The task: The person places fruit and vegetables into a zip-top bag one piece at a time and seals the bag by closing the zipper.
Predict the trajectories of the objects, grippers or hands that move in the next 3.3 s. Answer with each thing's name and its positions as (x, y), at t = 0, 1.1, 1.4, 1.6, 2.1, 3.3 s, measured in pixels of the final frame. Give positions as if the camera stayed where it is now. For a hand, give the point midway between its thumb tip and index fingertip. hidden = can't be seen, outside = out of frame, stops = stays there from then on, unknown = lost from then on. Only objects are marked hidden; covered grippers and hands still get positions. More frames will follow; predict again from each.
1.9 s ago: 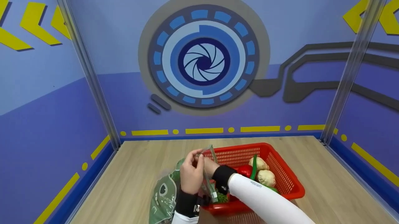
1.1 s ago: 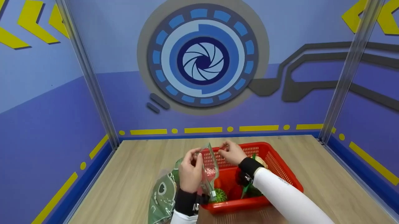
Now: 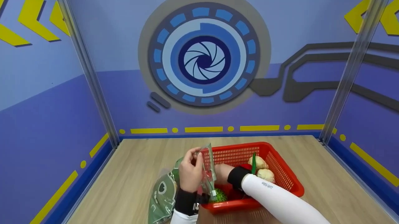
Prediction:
small orange fruit: hidden hidden hidden (218, 182) (218, 176) (221, 151)
right hand: (216, 183) (215, 186) (215, 185) (218, 183) (219, 179) (217, 154)

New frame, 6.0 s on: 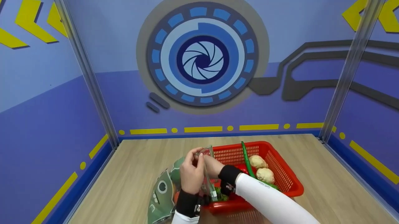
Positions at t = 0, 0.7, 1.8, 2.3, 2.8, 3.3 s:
long green chili pepper: (247, 162) (247, 162) (247, 157) (237, 139) (226, 153) (226, 160)
right hand: (197, 171) (218, 156) (247, 163) (235, 144) (228, 159) (229, 166)

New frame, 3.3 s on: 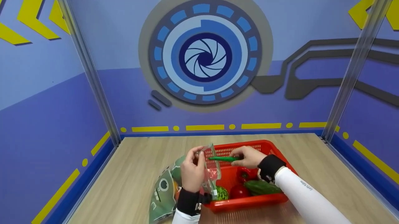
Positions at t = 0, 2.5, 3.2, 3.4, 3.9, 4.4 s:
right hand: (231, 165) (199, 167) (230, 158) (235, 159) (239, 168) (239, 179)

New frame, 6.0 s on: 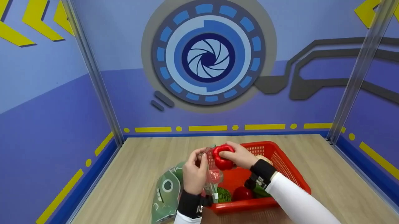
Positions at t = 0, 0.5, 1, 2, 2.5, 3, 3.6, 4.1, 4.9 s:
red bell pepper: (224, 157) (211, 164) (183, 173) (182, 176) stops
right hand: (221, 155) (203, 163) (195, 169) unknown

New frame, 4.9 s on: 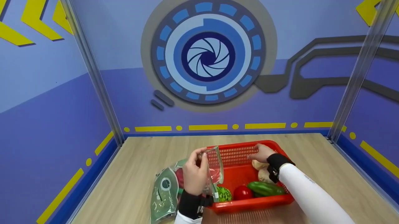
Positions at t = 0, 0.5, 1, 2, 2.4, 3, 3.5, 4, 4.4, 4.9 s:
white cauliflower: (260, 164) (258, 162) (257, 161) (236, 149) (221, 161) (197, 166) (182, 170) (183, 163) stops
right hand: (253, 155) (255, 165) (254, 164) (231, 152) (215, 165) unknown

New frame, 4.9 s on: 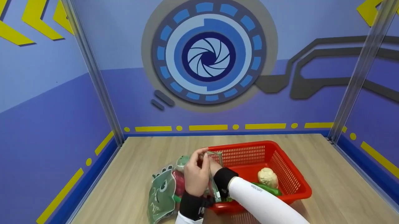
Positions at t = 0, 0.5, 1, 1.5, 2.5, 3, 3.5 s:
right hand: (197, 168) (204, 172) (211, 170) (229, 165) (257, 175) (258, 180) (259, 176)

